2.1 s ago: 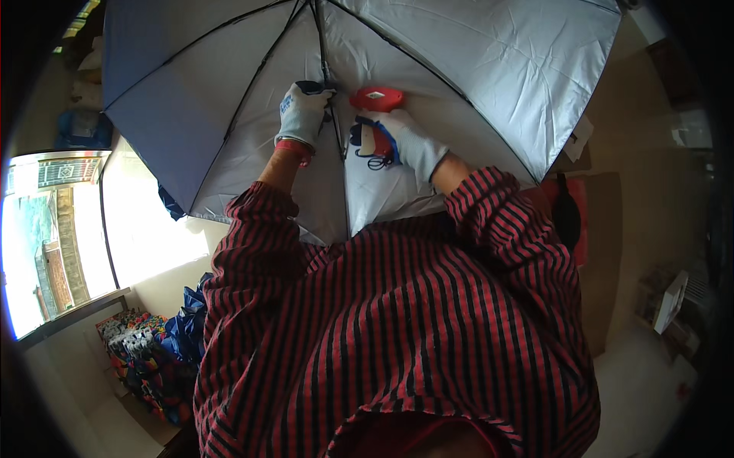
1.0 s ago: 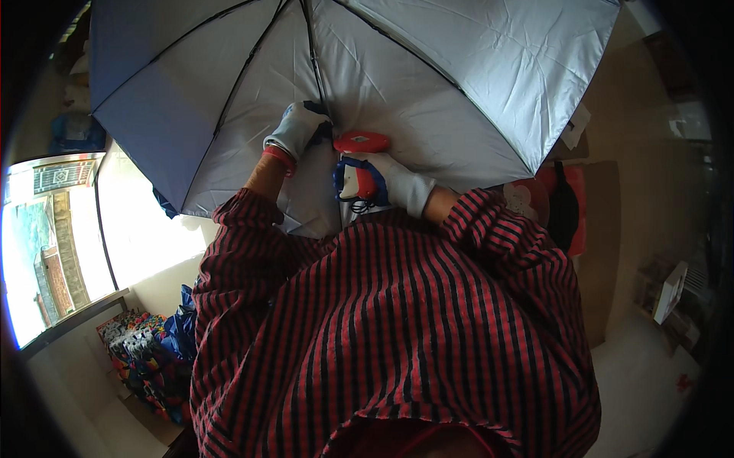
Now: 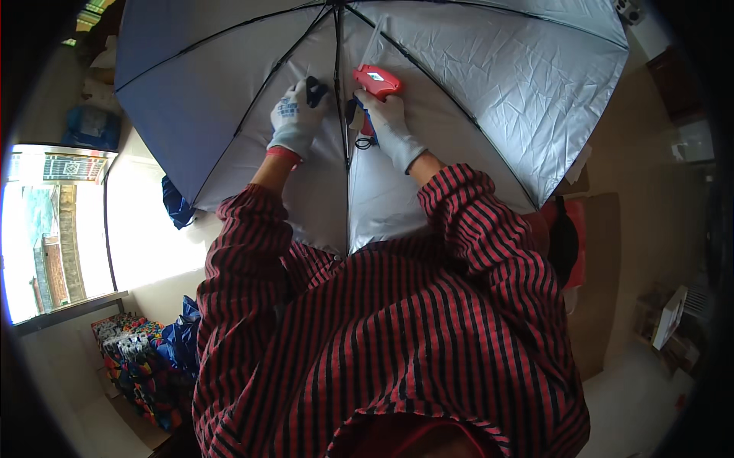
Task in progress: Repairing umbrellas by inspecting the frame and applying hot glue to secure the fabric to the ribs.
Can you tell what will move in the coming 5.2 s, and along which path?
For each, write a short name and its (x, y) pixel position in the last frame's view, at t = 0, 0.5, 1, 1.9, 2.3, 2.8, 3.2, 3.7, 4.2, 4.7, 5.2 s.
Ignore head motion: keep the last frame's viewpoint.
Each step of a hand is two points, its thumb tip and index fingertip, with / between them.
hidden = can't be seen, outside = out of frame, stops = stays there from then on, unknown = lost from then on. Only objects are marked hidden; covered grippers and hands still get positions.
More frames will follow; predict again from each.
blue umbrella with silver lining: (344, 63) (346, 56) (348, 58) (332, 54) (332, 62) (350, 93) (352, 91) (351, 95) (352, 92) (339, 75) (354, 55)
red glue gun: (376, 88) (368, 91) (367, 90) (359, 86) (361, 88) (374, 173) (373, 177) (370, 176) (382, 171) (374, 168) (624, 180)
left hand: (326, 95)/(313, 83) (344, 91)/(334, 87) (344, 92)/(334, 88) (331, 95)/(325, 91) (329, 95)/(326, 92) (343, 141)/(338, 135) (350, 145)/(342, 137) (346, 137)/(343, 143) (348, 136)/(345, 138) (344, 138)/(340, 139) (318, 93)/(318, 92)
right hand: (359, 90)/(360, 96) (352, 95)/(351, 97) (350, 99)/(349, 103) (343, 91)/(337, 91) (347, 90)/(345, 94) (358, 177)/(358, 182) (356, 180)/(360, 186) (352, 178)/(359, 184) (365, 167)/(361, 179) (351, 177)/(351, 172) (612, 162)/(606, 148)

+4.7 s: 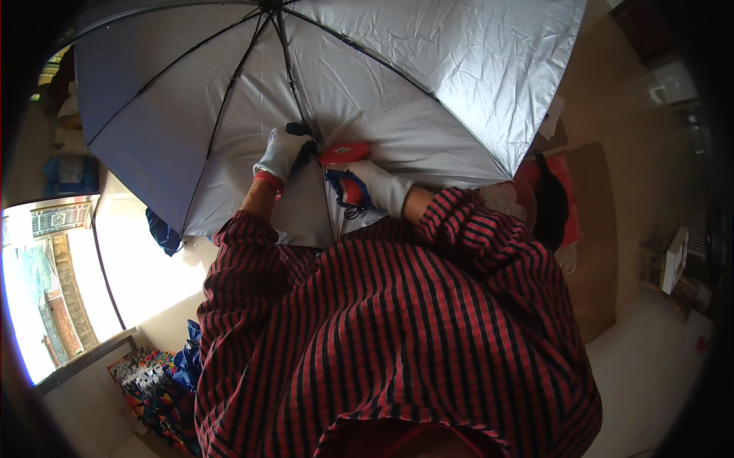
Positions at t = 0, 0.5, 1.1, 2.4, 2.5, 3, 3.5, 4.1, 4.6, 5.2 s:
blue umbrella with silver lining: (298, 74) (309, 52) (298, 28) (54, 292) (58, 269) (50, 304) (61, 251) (170, 190) (196, 232) (202, 192)
red glue gun: (346, 161) (608, 143) hidden (508, 132) (519, 140) stops
left hand: (312, 136)/(310, 138) (278, 96)/(279, 95) (280, 0)/(293, 14) (29, 248)/(33, 243) (33, 266)/(37, 260) (30, 268)/(30, 248) (85, 208)/(89, 188) (223, 297)/(221, 282) (213, 238)/(212, 229) (245, 201)/(221, 191)
right hand: (326, 174)/(325, 169) (593, 125)/(586, 110) (513, 138)/(530, 131) (531, 120)/(543, 113) (527, 113)/(538, 105) (353, 145)/(339, 109) (293, 235)/(293, 240) (302, 205)/(304, 208) (303, 247)/(311, 241) (230, 250)/(201, 219)

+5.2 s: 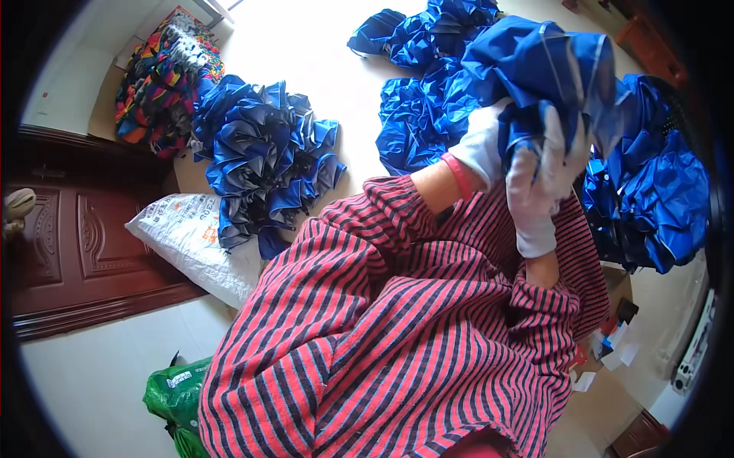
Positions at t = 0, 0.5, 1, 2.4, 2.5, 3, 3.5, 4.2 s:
blue umbrella with silver lining: (539, 92) (290, 96) hidden hidden hidden hidden hidden hidden
crumpled blue umbrella bundle: hidden hidden hidden (404, 145) (437, 173) (439, 132) (507, 58) (676, 100)
left hand: (530, 137)/(530, 108) (275, 114)/(275, 96) (396, 63)/(383, 43) (396, 161)/(404, 161) (410, 168)/(414, 172) (418, 138)/(427, 141) outside unknown
right hand: (522, 142)/(551, 107) (577, 212)/(588, 202) (577, 228)/(591, 222) (577, 284)/(582, 282) (580, 290)/(585, 289) (580, 273)/(580, 268) (580, 261)/(581, 252) (575, 253)/(573, 245)

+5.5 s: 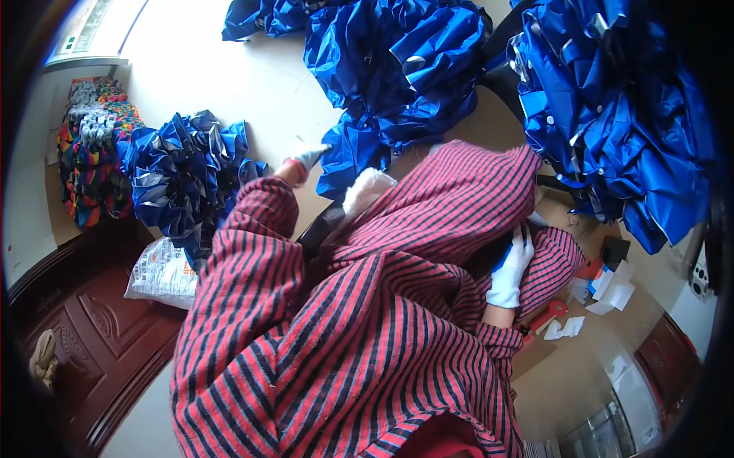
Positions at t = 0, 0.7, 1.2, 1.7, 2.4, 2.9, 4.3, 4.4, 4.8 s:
blue umbrella with silver lining: (353, 155) (341, 150) (352, 29) (507, 103) (342, 108) outside (123, 21) (101, 34) (81, 35)
left hand: (328, 160)/(323, 156) (310, 125)/(323, 110) unknown
right hand: (514, 227)/(517, 214) (521, 221)/(517, 208) (481, 216)/(490, 199) (458, 236)/(467, 212) (388, 188)/(400, 180) (325, 183)/(314, 210) (330, 257)/(325, 245) (321, 271)/(317, 256) (314, 288)/(315, 267)

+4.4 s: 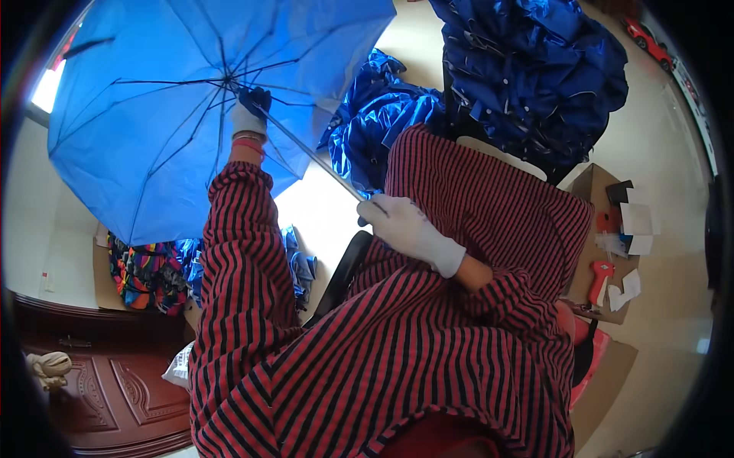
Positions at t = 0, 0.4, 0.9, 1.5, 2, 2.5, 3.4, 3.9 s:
blue umbrella with silver lining: (224, 86) (216, 76) (222, 63) (223, 64) (216, 42) (286, 20) (350, 45) (357, 46)
left hand: (243, 90)/(249, 88) (234, 81)/(242, 79) (254, 70)/(262, 72) (240, 60)/(246, 61) (219, 40)/(231, 41) (260, 14)/(256, 17) (302, 53)/(297, 54) (307, 52)/(303, 48)
right hand: (365, 216)/(362, 219) (359, 209)/(361, 219) (372, 199)/(371, 215) (378, 216)/(381, 238) (375, 208)/(359, 234) (478, 76)/(482, 58) (513, 105)/(520, 98) (526, 107)/(560, 97)

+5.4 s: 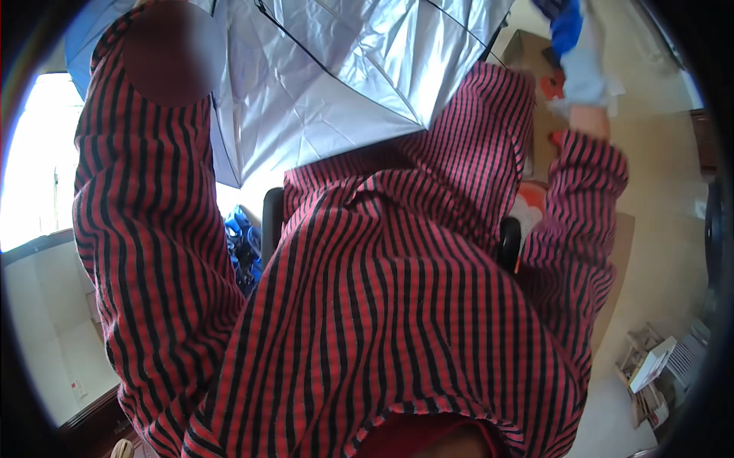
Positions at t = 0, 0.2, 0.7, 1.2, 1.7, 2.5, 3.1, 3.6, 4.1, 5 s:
blue umbrella with silver lining: (315, 52) outside outside outside outside (370, 50) (385, 67) (399, 76) (384, 20) outside
left hand: outside outside outside (497, 89)/(492, 88) (521, 155)/(518, 144) (511, 156)/(515, 136) (355, 92)/(330, 76) (356, 88)/(343, 73) (377, 82)/(352, 73) (170, 44)/(158, 50)
right hand: outside (515, 99)/(507, 84) (538, 150)/(533, 145) (540, 146)/(535, 130) (539, 140)/(538, 132) (548, 131)/(539, 137) (439, 76)/(453, 50) (458, 60)/(470, 46) (457, 44)/(478, 43) (465, 42)/(484, 50)

